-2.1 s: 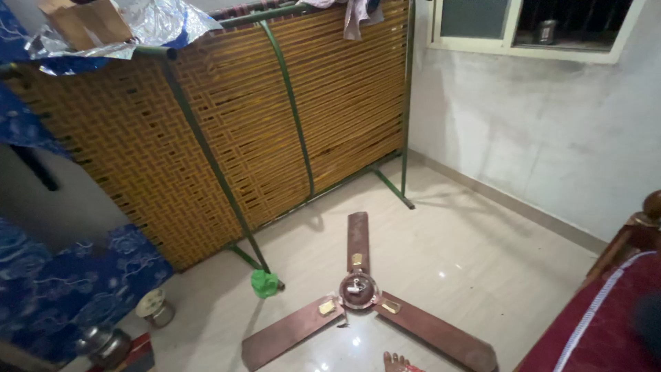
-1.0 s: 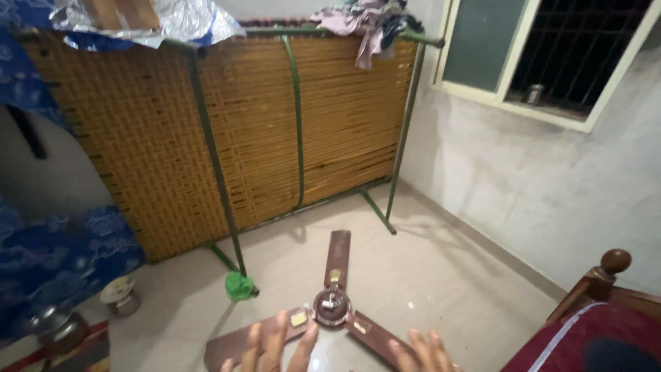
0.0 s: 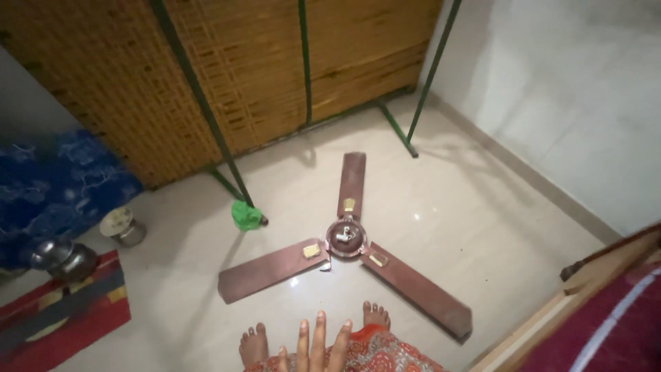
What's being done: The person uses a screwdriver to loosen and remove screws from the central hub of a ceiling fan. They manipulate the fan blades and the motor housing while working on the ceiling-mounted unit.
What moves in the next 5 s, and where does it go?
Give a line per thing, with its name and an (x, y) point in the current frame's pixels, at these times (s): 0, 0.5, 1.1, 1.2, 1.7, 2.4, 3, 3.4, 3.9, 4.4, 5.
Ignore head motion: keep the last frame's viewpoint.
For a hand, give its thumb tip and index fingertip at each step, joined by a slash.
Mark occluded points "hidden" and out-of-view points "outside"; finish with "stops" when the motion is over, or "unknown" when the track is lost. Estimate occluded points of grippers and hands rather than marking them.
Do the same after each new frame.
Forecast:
maroon three-blade ceiling fan: (346, 238) (346, 238) (346, 238) (346, 238) (346, 238) (346, 238) (346, 238) (346, 238) (346, 238) (346, 238) (330, 274)
yellow-handled screwdriver: hidden hidden (497, 354) (497, 354) (497, 354) (546, 280) (517, 303) (498, 318) (418, 352) (434, 354) (427, 343)
left hand: (352, 350)/(341, 323) outside outside outside outside outside outside outside outside outside outside/(409, 341)
right hand: (449, 365)/(450, 344) outside outside outside (464, 330)/(467, 317) (539, 294)/(535, 280) (558, 310)/(557, 301) (503, 332)/(501, 320) (423, 360)/(430, 359) (441, 361)/(440, 361) (432, 349)/(433, 341)

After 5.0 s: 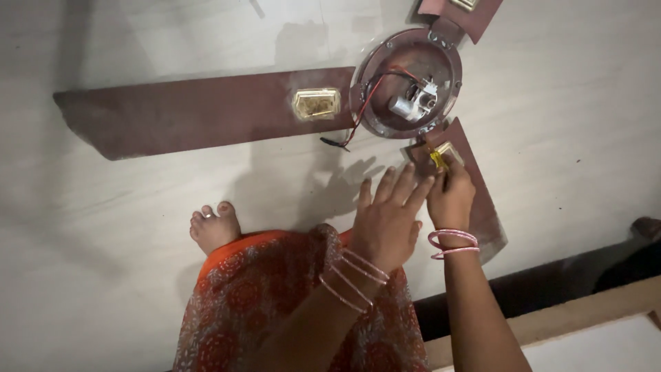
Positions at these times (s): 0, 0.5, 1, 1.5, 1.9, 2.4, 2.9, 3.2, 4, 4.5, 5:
maroon three-blade ceiling fan: (407, 84) (407, 86) (407, 87) (414, 83) (408, 88) (404, 92) (408, 96) (412, 100) (413, 82) stops
left hand: (416, 225)/(428, 176) (415, 211)/(424, 161) (413, 203)/(421, 157) (368, 134)/(377, 94) (364, 127)/(382, 88) (420, 124)/(439, 101) (426, 144)/(438, 97) (407, 120)/(435, 92) (398, 107)/(432, 76) (403, 108)/(435, 76) (396, 110)/(436, 79)
right hand: (441, 171)/(444, 154) (437, 150)/(435, 156) (445, 154)/(435, 165) (428, 155)/(430, 158) (427, 144)/(423, 156) (421, 152)/(420, 155) (433, 169)/(439, 158) (433, 175)/(435, 171) (438, 167)/(436, 150) (439, 158)/(430, 161) (450, 156)/(455, 164)

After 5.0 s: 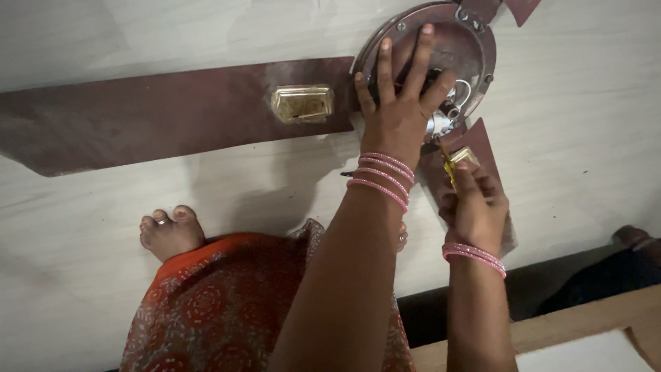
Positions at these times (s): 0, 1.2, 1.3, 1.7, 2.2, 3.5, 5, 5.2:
yellow-handled screwdriver: (450, 167) (459, 162) (460, 161) (467, 157) (460, 165) (451, 159) (449, 165) (446, 167)
left hand: (401, 107)/(454, 73) (398, 108)/(455, 69) (397, 107)/(455, 66) (398, 105)/(454, 65) (401, 102)/(451, 65) (412, 99)/(452, 65) (403, 99)/(455, 63) (402, 101)/(455, 66)
right hand: (458, 166)/(463, 174) (462, 167)/(473, 168) (459, 170)/(470, 169) (462, 166)/(478, 161) (460, 166)/(484, 155) (459, 168)/(468, 165) (444, 179)/(457, 168) (438, 162)/(448, 164)

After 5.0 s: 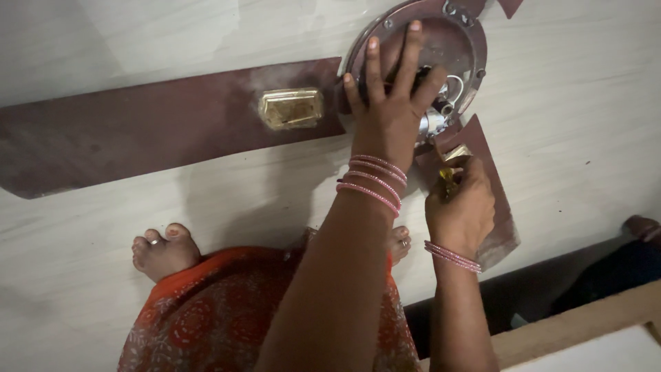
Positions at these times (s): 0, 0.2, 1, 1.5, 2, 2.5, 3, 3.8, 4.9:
yellow-handled screwdriver: (445, 168) (443, 170) (450, 145) (447, 141) (449, 139) (449, 142) (452, 142) (443, 147) (444, 149)
left hand: (394, 103)/(445, 65) (393, 106)/(445, 67) (407, 114)/(442, 66) (406, 107)/(441, 66) (409, 118)/(437, 69) (409, 122)/(438, 69) (412, 121)/(439, 69) (404, 111)/(443, 63) (401, 113)/(441, 64)
right hand: (441, 182)/(454, 171) (434, 166)/(444, 167) (425, 134)/(439, 145) (424, 134)/(438, 137) (428, 132)/(440, 141) (427, 132)/(441, 139) (427, 131)/(440, 138) (429, 139)/(443, 138) (426, 142)/(440, 154)

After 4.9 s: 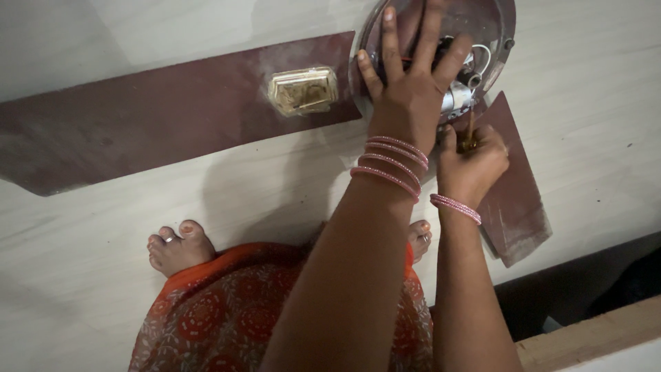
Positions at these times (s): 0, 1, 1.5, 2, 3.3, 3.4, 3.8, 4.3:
maroon three-blade ceiling fan: (434, 48) (437, 49) (441, 44) (436, 46) (441, 66) (439, 68) (446, 66) (445, 65)
yellow-handled screwdriver: (469, 134) (438, 187) (499, 137) (498, 127) (472, 153) (465, 157) (495, 150) (499, 142)
left hand: (421, 97)/(464, 39) (407, 98)/(463, 34) (429, 88)/(471, 38) (421, 82)/(469, 41) (460, 120)/(477, 72) (456, 112)/(479, 70) (439, 93)/(474, 62) (435, 96)/(476, 54)
right hand: (448, 128)/(464, 140) (434, 197)/(436, 181) (505, 140)/(503, 131) (503, 132)/(503, 129) (473, 156)/(489, 137) (472, 157)/(490, 141) (474, 151)/(482, 151) (502, 150)/(499, 136)

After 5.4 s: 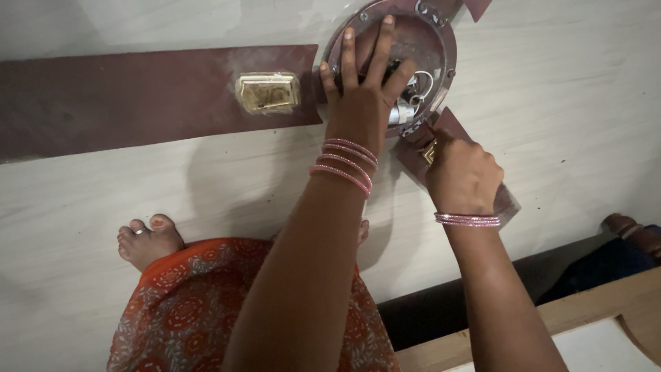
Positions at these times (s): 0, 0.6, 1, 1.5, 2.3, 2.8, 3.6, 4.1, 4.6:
yellow-handled screwdriver: (436, 137) (443, 139) (445, 146) (454, 149) (443, 141) (444, 141) (450, 132) (439, 120) (438, 126)
right hand: (443, 156)/(434, 139) (433, 139)/(441, 135) (448, 143)/(451, 143) (449, 147)/(456, 137) (453, 141)/(458, 143) (446, 141)/(455, 144) (423, 130)/(433, 130) (419, 121)/(432, 118) (422, 121)/(431, 127)

